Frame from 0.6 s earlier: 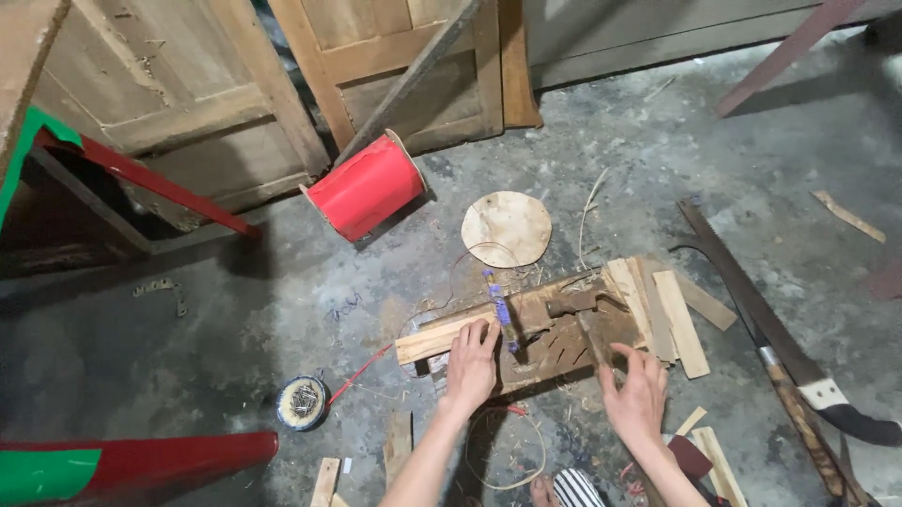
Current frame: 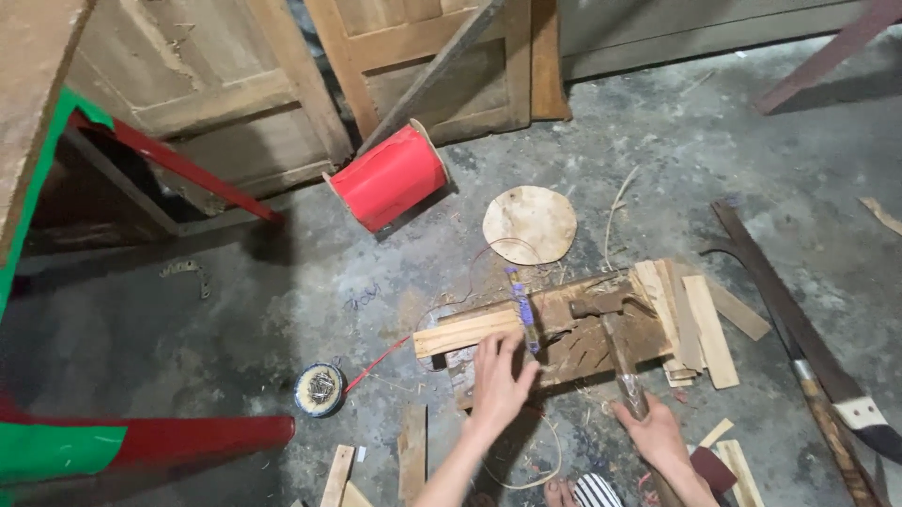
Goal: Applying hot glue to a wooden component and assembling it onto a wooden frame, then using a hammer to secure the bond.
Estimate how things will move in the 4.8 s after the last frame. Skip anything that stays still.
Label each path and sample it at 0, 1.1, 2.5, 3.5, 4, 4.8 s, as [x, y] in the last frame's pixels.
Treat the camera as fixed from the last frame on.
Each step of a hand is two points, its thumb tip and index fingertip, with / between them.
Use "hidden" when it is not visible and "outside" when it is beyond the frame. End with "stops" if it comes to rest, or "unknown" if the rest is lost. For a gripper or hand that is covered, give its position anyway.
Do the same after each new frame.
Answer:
claw hammer: [620, 352] [548, 359] [551, 355] [629, 343] [651, 353] [651, 353]
purple-taped hoop frame with attached wooden slat: [516, 318] [514, 313] [514, 316] [511, 318] [516, 331] [499, 335]
left hand: [533, 362]/[521, 334] [526, 358]/[524, 344] [524, 358]/[523, 346] [490, 339]/[478, 309] [506, 342]/[493, 316] [496, 357]/[488, 313]
right hand: [617, 408]/[628, 410] [567, 412]/[570, 404] [572, 403]/[575, 388] [624, 388]/[634, 394] [603, 336]/[600, 314] [541, 337]/[533, 305]

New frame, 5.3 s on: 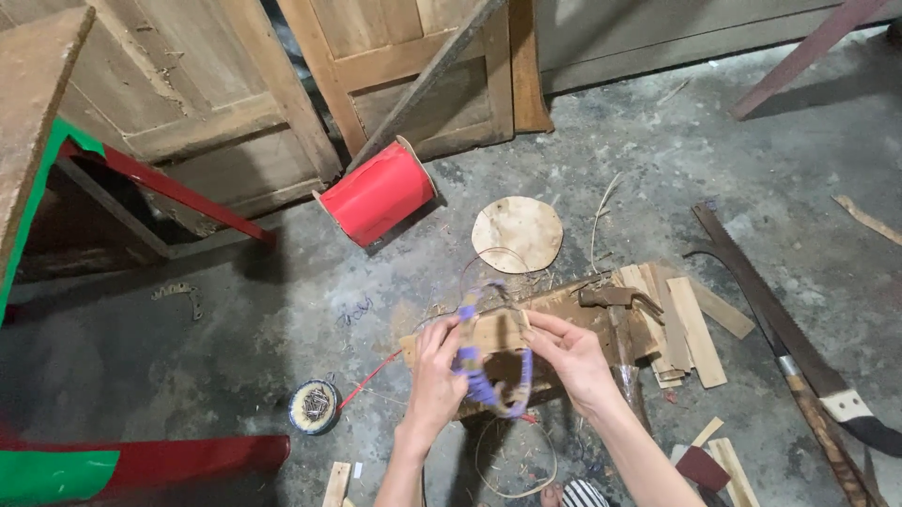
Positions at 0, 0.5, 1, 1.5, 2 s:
purple-taped hoop frame with attached wooden slat: [495, 346] [467, 347] [462, 327] [473, 312] [476, 312]
left hand: [477, 361]/[475, 321] [490, 360]/[481, 316] [508, 371]/[492, 319] [512, 354]/[505, 338] [515, 355]/[509, 337]
right hand: [526, 340]/[522, 315] [516, 367]/[506, 306] [513, 365]/[515, 309] [520, 362]/[527, 311] [519, 361]/[528, 310]

